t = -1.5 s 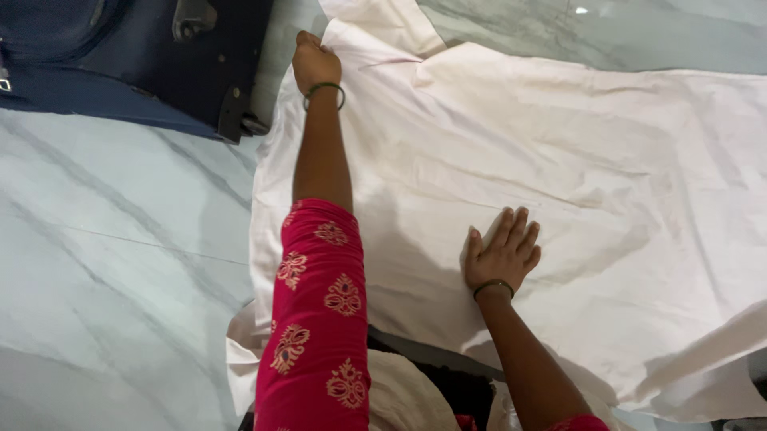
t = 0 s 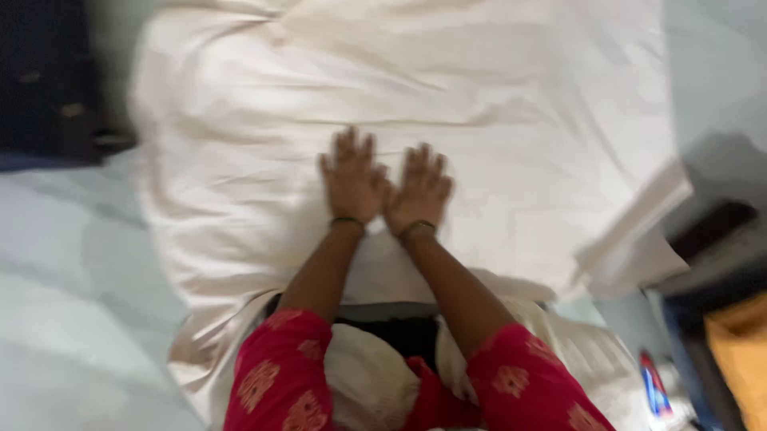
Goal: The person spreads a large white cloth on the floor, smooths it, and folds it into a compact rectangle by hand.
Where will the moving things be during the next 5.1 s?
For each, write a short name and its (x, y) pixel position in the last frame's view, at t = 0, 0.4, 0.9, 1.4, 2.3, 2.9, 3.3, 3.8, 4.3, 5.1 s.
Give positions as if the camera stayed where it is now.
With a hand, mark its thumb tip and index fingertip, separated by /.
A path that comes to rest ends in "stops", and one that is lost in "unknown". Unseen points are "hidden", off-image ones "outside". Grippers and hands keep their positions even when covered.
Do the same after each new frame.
left hand: (384, 167)/(370, 135) (381, 166)/(362, 133) (374, 165)/(363, 132) (373, 165)/(362, 133) (372, 165)/(352, 124) (371, 157)/(350, 119) (372, 161)/(352, 118) (380, 154)/(356, 117) (381, 154)/(358, 117) (334, 157)/(312, 120)
right hand: (386, 180)/(415, 149) (511, 152)/(542, 117) (406, 146)/(417, 104) (487, 80)/(515, 44) (368, 97)/(385, 60) (559, 93)/(597, 73) (349, 176)/(357, 129) (541, 124)/(582, 96) (522, 125)/(558, 100) (364, 152)/(378, 115)

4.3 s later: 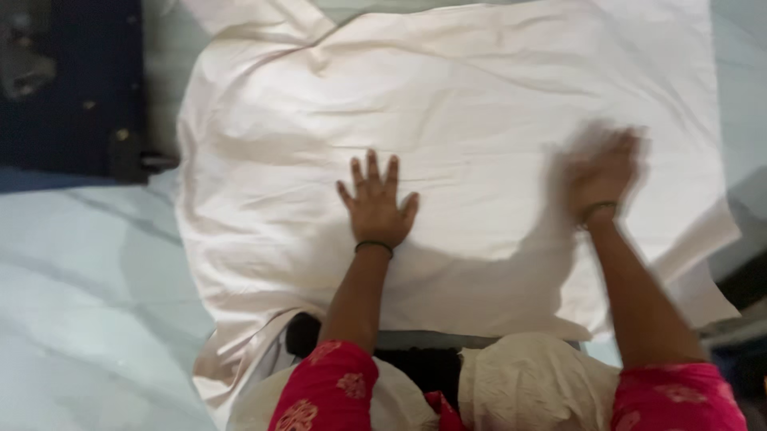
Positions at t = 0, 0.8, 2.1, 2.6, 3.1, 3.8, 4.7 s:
white long-sleeved shirt: (449, 174) (449, 174) (449, 174) (482, 164) (488, 171) (479, 173) (459, 96)
left hand: (417, 195)/(393, 157) (367, 197)/(345, 159) (299, 274)/(269, 245) (298, 298)/(280, 277) (292, 301)/(283, 288) (264, 244)/(264, 224) (323, 185)/(287, 163)
right hand: (568, 162)/(609, 137) (399, 193)/(414, 155) (592, 297)/(596, 257) (659, 258)/(682, 268) (656, 254)/(651, 257) (701, 207)/(690, 213) (591, 158)/(618, 153)

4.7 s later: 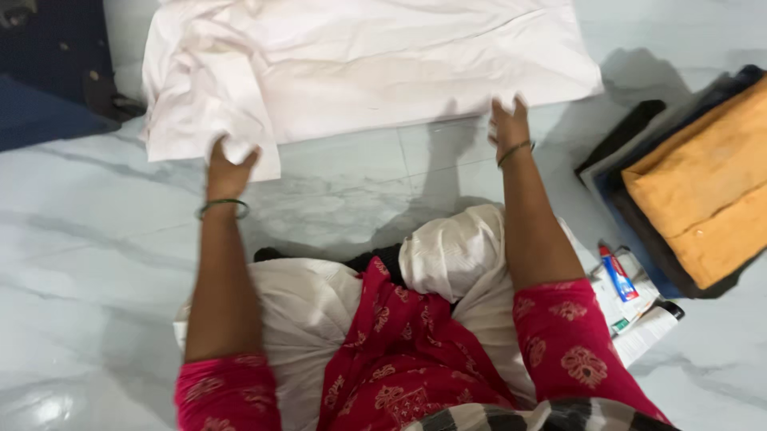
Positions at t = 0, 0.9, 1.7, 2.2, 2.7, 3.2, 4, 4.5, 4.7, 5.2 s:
white long-sleeved shirt: (372, 42) (352, 51) (331, 42) (343, 43) (331, 45) (339, 52) (349, 111) (333, 125) (327, 131) (327, 131)
left hand: (257, 145)/(218, 128) (226, 134)/(218, 117) (140, 167)/(94, 154) (128, 163)/(119, 162) (123, 159)/(117, 170) (118, 170)/(110, 177) (147, 212)/(128, 220) (130, 238)/(121, 239) (140, 224)/(112, 223) (312, 216)/(304, 174)
right hand: (497, 97)/(520, 92) (506, 122)/(543, 121) (561, 109)/(594, 104) (561, 112)/(594, 105) (573, 113)/(591, 105) (596, 111)/(594, 111) (574, 132)/(596, 140) (582, 153)/(613, 142) (546, 135)/(587, 113) (391, 187)/(385, 153)

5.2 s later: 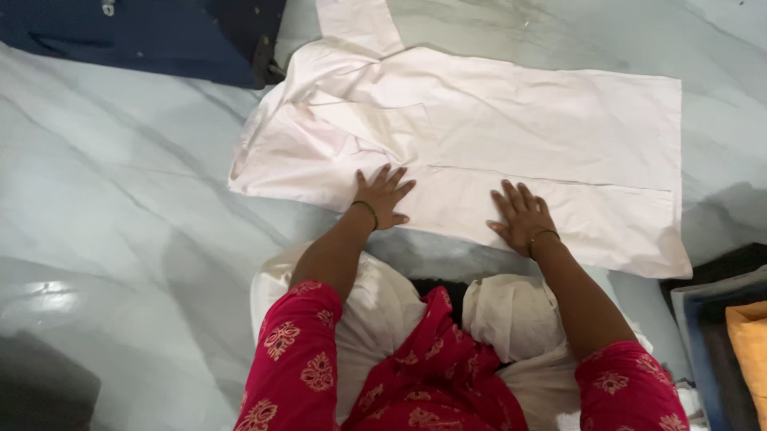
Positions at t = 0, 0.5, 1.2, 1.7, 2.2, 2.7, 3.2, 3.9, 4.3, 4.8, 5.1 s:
left hand: (408, 222)/(414, 184) (400, 228)/(402, 188) (458, 213)/(458, 181) (468, 208)/(463, 177) (468, 209)/(462, 177) (469, 210)/(465, 177) (486, 175)/(475, 144) stops
right hand: (488, 223)/(491, 192) (490, 225)/(497, 191) (477, 234)/(478, 198) (465, 224)/(472, 186) (558, 175)/(597, 167) (498, 179)/(517, 151) (502, 178)/(525, 152) (486, 178)/(498, 143) (527, 155)/(555, 129) (493, 127)/(514, 97) (465, 140)/(473, 105)

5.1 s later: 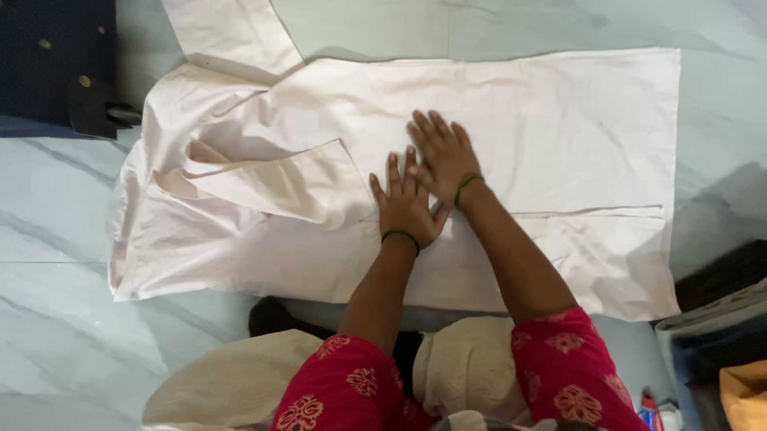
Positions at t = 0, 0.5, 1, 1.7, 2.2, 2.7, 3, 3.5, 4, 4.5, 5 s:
left hand: (447, 204)/(424, 162) (445, 206)/(425, 158) (446, 200)/(423, 156) (445, 198)/(424, 154) (440, 203)/(425, 155) (449, 195)/(426, 150) (451, 199)/(430, 152) (450, 194)/(429, 149) (432, 195)/(425, 155) (373, 141)/(349, 96) (440, 142)/(437, 100)
right hand: (414, 164)/(417, 117) (446, 161)/(457, 122) (603, 146)/(650, 125) (555, 99)/(598, 60) (442, 173)/(464, 134) (630, 141)/(681, 123) (469, 178)/(494, 138) (516, 157)/(563, 128) (427, 190)/(435, 149) (422, 190)/(433, 151) (419, 189)/(432, 150)

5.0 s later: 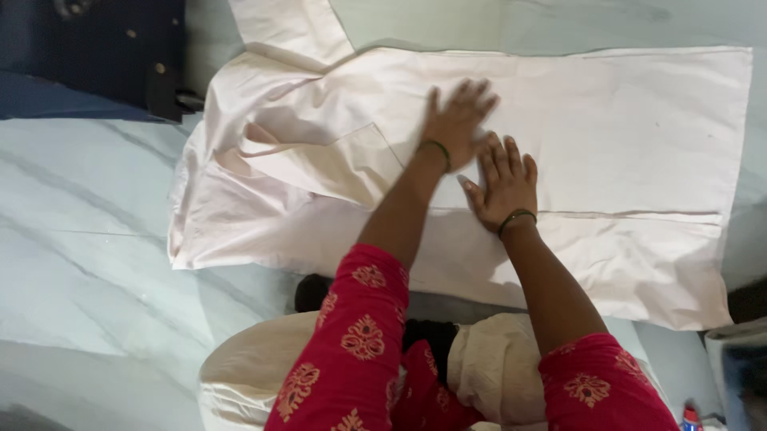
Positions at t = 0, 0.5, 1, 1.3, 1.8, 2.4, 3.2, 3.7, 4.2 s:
left hand: (491, 136)/(491, 94) (478, 185)/(459, 144) (474, 189)/(456, 149) (473, 188)/(457, 146) (472, 187)/(455, 145) (474, 185)/(455, 143) (475, 186)/(458, 145) (472, 188)/(455, 149) (473, 197)/(455, 154)
right hand: (467, 182)/(482, 144) (479, 173)/(491, 136) (479, 170)/(497, 132) (496, 173)/(517, 133) (606, 174)/(659, 149) (639, 195)/(691, 169) (582, 157)/(627, 125) (497, 188)/(517, 145) (510, 208)/(525, 166)

